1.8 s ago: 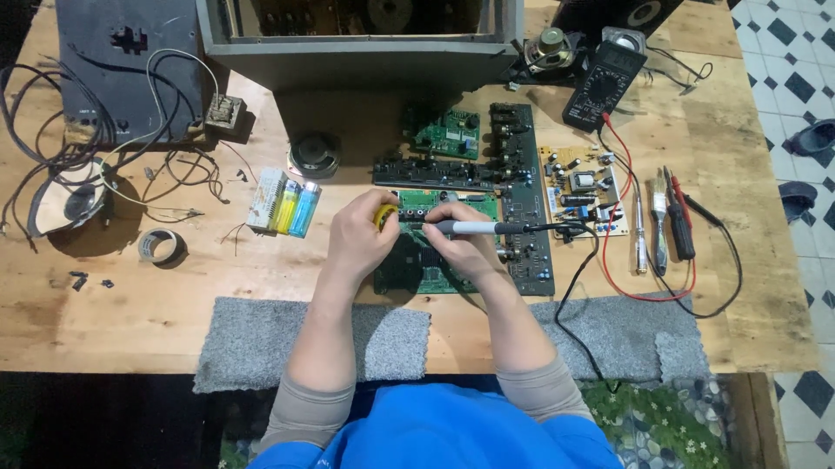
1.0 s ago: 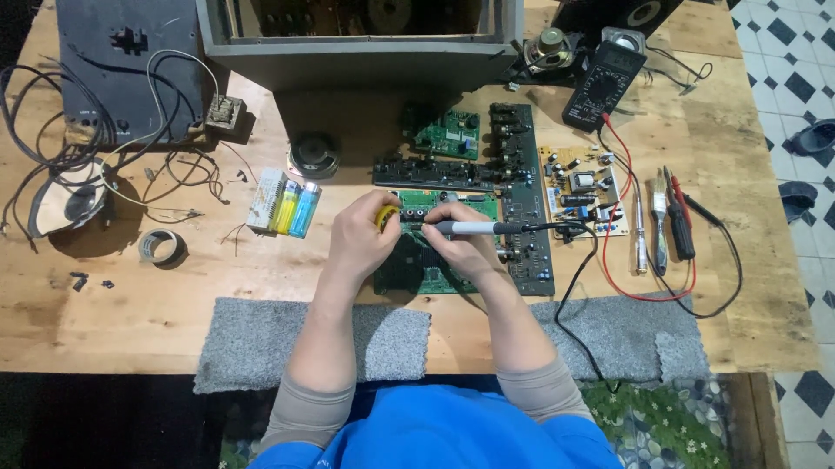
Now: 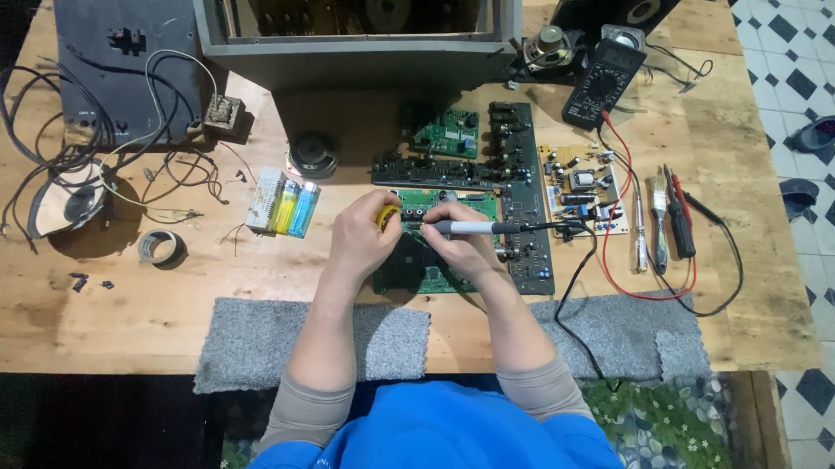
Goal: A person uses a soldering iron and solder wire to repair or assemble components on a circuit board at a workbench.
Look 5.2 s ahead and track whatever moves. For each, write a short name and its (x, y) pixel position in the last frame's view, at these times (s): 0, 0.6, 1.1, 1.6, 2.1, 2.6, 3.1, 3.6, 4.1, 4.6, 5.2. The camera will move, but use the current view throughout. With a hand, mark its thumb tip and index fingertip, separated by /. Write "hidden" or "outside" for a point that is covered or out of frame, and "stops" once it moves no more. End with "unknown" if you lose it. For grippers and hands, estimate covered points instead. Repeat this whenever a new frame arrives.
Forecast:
white and grey soldering iron: (471, 227) (472, 227) (476, 226) (474, 225) (474, 227) (470, 228) (469, 228) (483, 219) (479, 221) (489, 210) (469, 228)
yellow solder wire spool: (388, 216) (386, 216) (377, 213) (376, 215) (377, 215) (369, 213) (372, 215) (383, 217) (384, 217) (368, 231) (362, 229)
left hand: (395, 213)/(400, 205) (393, 213)/(399, 203) (384, 212)/(391, 203) (385, 213)/(391, 202) (385, 213)/(391, 202) (377, 212)/(386, 201) (380, 213)/(387, 203) (392, 216)/(398, 206) (393, 216)/(400, 207) (386, 224)/(385, 217) (379, 220)/(376, 216)
right hand: (422, 226)/(423, 221) (423, 226)/(424, 221) (427, 224)/(428, 218) (425, 225)/(426, 221) (424, 227)/(425, 221) (421, 228)/(421, 223) (420, 229)/(420, 223) (427, 221)/(433, 218) (425, 223)/(430, 218) (435, 215)/(439, 217) (414, 234)/(418, 226)

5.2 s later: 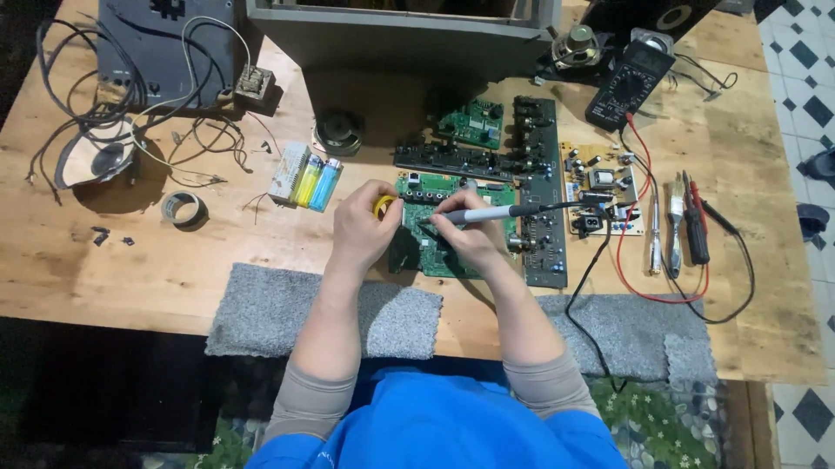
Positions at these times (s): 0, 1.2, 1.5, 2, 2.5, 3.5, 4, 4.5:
yellow solder wire spool: (382, 206) (377, 208) (384, 211) (392, 213) (395, 217) (387, 215) (389, 216) (395, 219)
left hand: (399, 199)/(397, 194) (391, 199)/(393, 198) (399, 204)/(401, 201) (407, 208)/(408, 204) (409, 208)/(411, 205) (403, 207)/(403, 205) (406, 210)/(408, 206) (412, 212)/(412, 209)

